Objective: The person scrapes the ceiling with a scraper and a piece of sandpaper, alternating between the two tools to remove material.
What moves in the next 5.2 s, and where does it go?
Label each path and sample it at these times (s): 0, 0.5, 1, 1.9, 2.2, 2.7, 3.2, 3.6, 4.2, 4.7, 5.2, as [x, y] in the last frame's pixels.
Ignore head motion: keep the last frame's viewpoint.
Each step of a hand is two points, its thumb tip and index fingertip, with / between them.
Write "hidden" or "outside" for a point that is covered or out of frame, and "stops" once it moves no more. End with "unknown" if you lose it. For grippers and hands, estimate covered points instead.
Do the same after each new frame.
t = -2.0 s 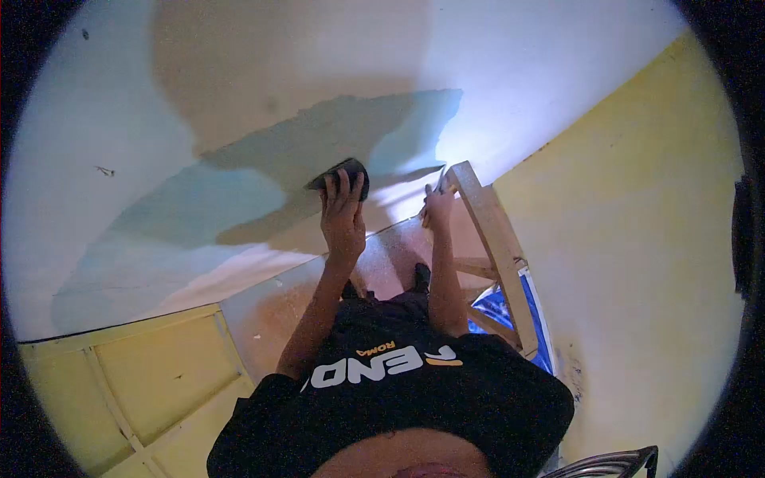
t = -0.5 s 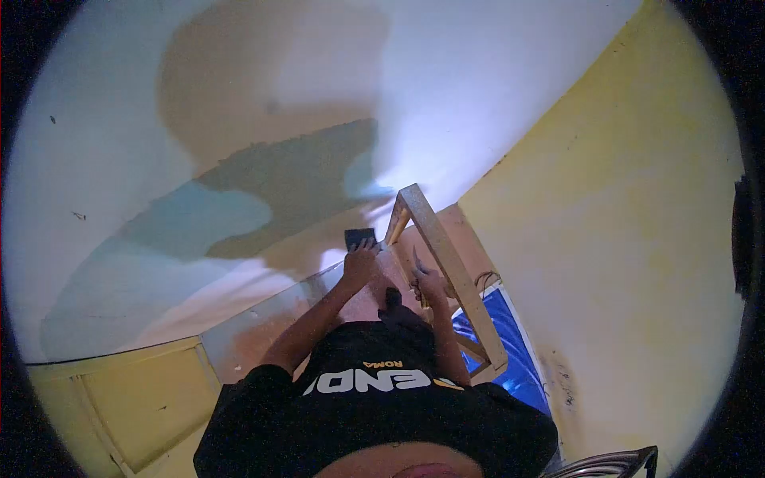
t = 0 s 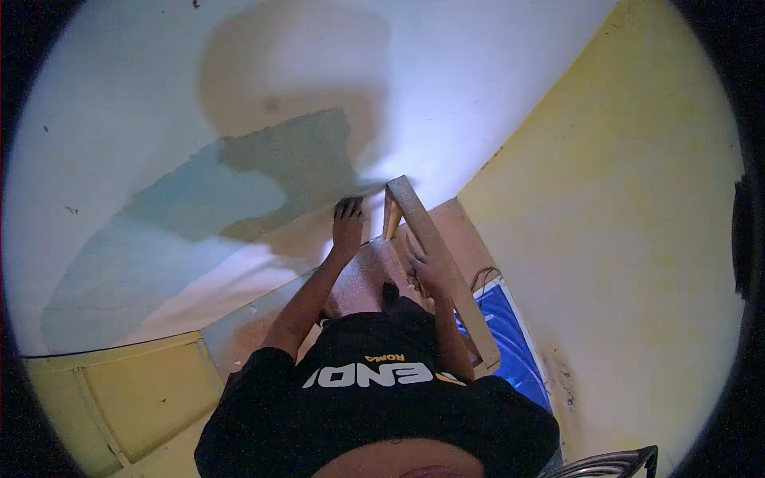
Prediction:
black sandpaper piece: [348, 209] [360, 190] [322, 230] [278, 218] [281, 210] stops
yellow-handled metal scraper: [415, 255] [417, 261] [389, 237] [350, 211] [356, 207] [360, 208] [360, 207] [358, 209] [359, 208] [358, 212] [364, 205]
left hand: [359, 221]/[361, 205] [373, 216]/[379, 195] [336, 242]/[339, 231] [288, 249]/[298, 229] [292, 231]/[297, 212] stops
right hand: [409, 257]/[409, 252] [412, 256]/[406, 257] [391, 235]/[384, 234] [344, 210]/[353, 201] [350, 205]/[358, 195] [353, 206]/[363, 196] [350, 205]/[361, 197] [340, 216]/[362, 196] [345, 214]/[364, 194] [344, 222]/[359, 203] [346, 212]/[366, 193]

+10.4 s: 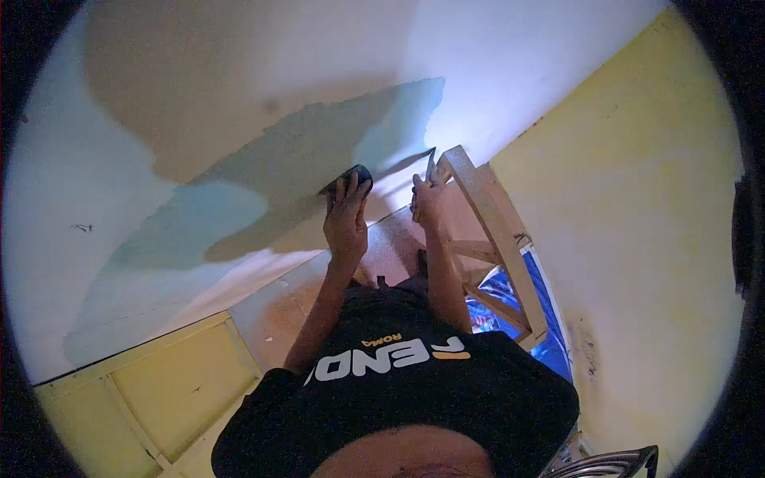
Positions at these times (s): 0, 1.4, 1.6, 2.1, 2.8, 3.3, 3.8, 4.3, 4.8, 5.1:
yellow-handled metal scraper: [430, 173] [434, 174] [435, 173] [421, 180] [417, 176] [416, 177] [417, 177] [415, 177] [421, 178] [422, 176]
right hand: [414, 175]/[421, 167] [419, 179]/[428, 168] [420, 175]/[425, 169] [407, 184]/[422, 168] [403, 178]/[420, 162] [398, 183]/[416, 167] [403, 176]/[412, 167] [400, 183]/[414, 168] [406, 182]/[424, 164] [407, 179]/[424, 164]

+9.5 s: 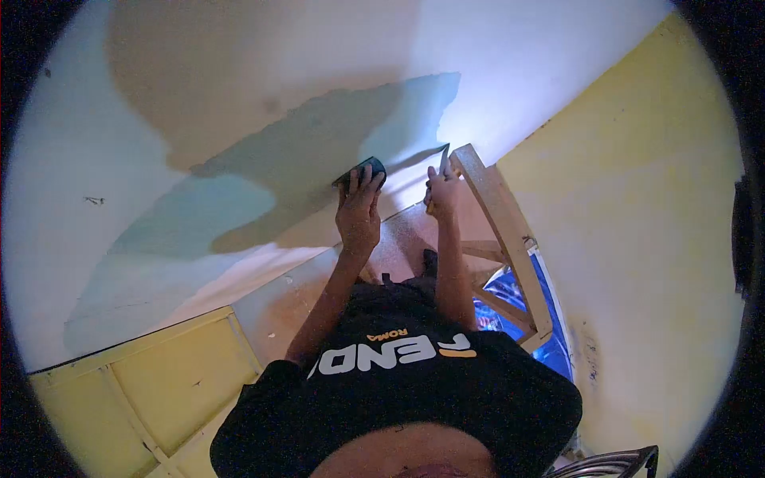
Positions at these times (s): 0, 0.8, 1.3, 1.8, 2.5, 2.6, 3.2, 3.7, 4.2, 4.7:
black sandpaper piece: [362, 174] [412, 148] [431, 169] [418, 169] [399, 179] [381, 181] [343, 192] [355, 181] [355, 160] [353, 161]
yellow-handled metal scraper: [442, 168] [435, 191] [477, 226] [464, 222] [468, 212] [465, 203] [426, 163] stops
left hand: [376, 191]/[378, 173] [415, 173]/[431, 153] [440, 190]/[446, 174] [430, 187]/[434, 175] [408, 203]/[418, 186] [393, 207]/[402, 189] [352, 218]/[357, 198] [360, 213]/[366, 193] [370, 203]/[384, 168] [365, 189]/[378, 156]
right hand: [427, 168]/[437, 158] [425, 192]/[428, 188] [469, 227]/[469, 224] [460, 219]/[455, 220] [467, 208]/[459, 221] [467, 195]/[456, 205] [415, 163]/[426, 150] [417, 164]/[428, 150] [406, 168]/[429, 149] [407, 177]/[426, 158]

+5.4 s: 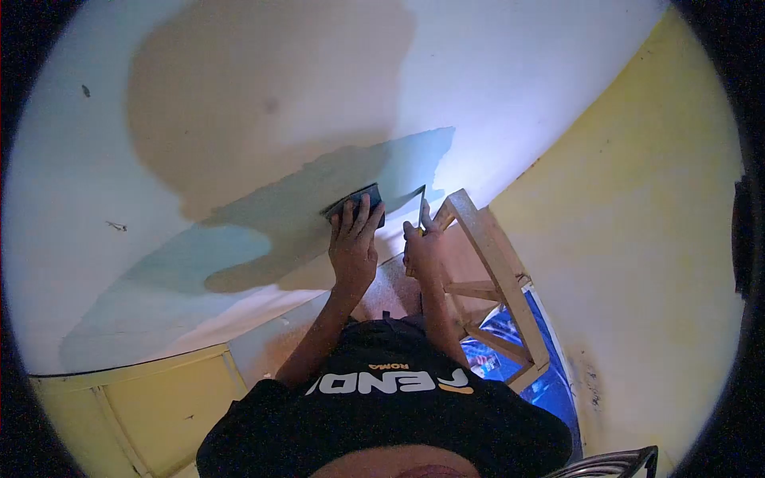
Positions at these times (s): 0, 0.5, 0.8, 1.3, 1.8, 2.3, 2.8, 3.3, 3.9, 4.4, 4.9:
right hand: [406, 225]/[421, 204] [408, 218]/[426, 198] [408, 216]/[424, 196] [409, 211]/[430, 189] [411, 212]/[432, 188] [407, 210]/[429, 186] [407, 214]/[427, 193] [408, 213]/[431, 188] stops

